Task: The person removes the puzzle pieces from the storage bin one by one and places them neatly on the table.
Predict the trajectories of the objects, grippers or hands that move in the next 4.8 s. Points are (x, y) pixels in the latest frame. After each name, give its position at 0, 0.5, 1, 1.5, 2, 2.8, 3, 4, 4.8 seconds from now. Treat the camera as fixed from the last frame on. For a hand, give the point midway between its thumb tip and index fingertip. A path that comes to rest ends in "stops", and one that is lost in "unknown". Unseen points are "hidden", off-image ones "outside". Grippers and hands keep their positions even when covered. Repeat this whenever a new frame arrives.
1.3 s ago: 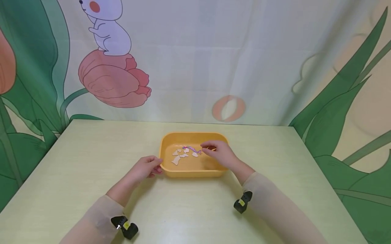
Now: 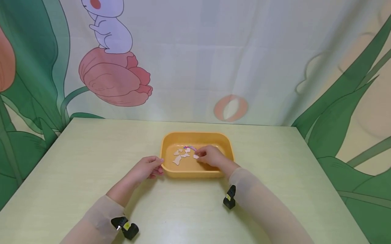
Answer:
small green puzzle piece with white back: (196, 157) (194, 159) (194, 159) (195, 151) (206, 149) (222, 148) (223, 148) (240, 147) (245, 150)
right hand: (195, 154) (197, 156) (196, 156) (197, 151) (207, 148) (221, 148) (223, 148) (238, 145) (243, 148)

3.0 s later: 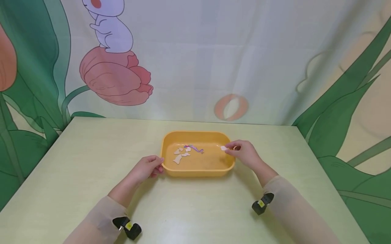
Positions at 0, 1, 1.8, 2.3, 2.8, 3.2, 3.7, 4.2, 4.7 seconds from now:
small green puzzle piece with white back: (224, 148) (241, 146) (246, 149) stops
right hand: (223, 147) (239, 145) (244, 147) (245, 149) (246, 148) (245, 147) (242, 143) (232, 139) (218, 139)

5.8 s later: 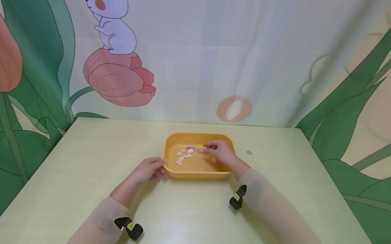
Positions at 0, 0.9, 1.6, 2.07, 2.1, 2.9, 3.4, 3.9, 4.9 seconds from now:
small purple puzzle piece: (203, 153) (203, 156) (202, 159) (201, 158) (201, 158) (202, 153) (209, 152) (216, 151) (232, 150)
right hand: (203, 147) (203, 154) (202, 156) (200, 156) (200, 156) (201, 152) (209, 151) (214, 150) (229, 149)

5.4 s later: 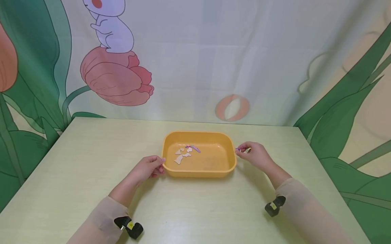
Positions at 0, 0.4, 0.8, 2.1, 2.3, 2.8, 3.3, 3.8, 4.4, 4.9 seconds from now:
small purple puzzle piece: (237, 150) (245, 151) (253, 151) stops
right hand: (234, 149) (241, 150) (248, 150) (249, 148) (246, 144) (228, 139) (212, 142) (202, 143) (198, 146) (199, 150)

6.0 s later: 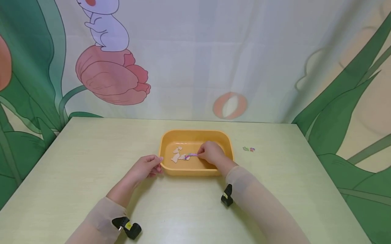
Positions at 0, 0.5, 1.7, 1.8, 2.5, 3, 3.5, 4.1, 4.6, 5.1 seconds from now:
long curved purple puzzle piece: (192, 155) (191, 154) (192, 153) (191, 153) (192, 149) (202, 145) (212, 145) (223, 146) (227, 146) (229, 146)
right hand: (198, 153) (197, 153) (194, 151) (194, 150) (195, 147) (204, 145) (214, 144) (224, 145) (227, 146) (230, 146)

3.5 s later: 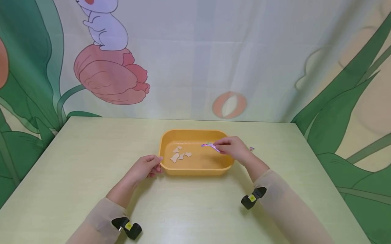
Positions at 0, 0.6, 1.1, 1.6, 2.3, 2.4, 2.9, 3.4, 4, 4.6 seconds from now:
long curved purple puzzle piece: (211, 145) (223, 146) (227, 145) (229, 146) (239, 145) (240, 144) (249, 146) (254, 147) (260, 148) (263, 149)
right hand: (213, 144) (224, 145) (227, 145) (229, 146) (237, 144) (239, 144) (247, 145) (253, 147) (258, 147) (260, 148)

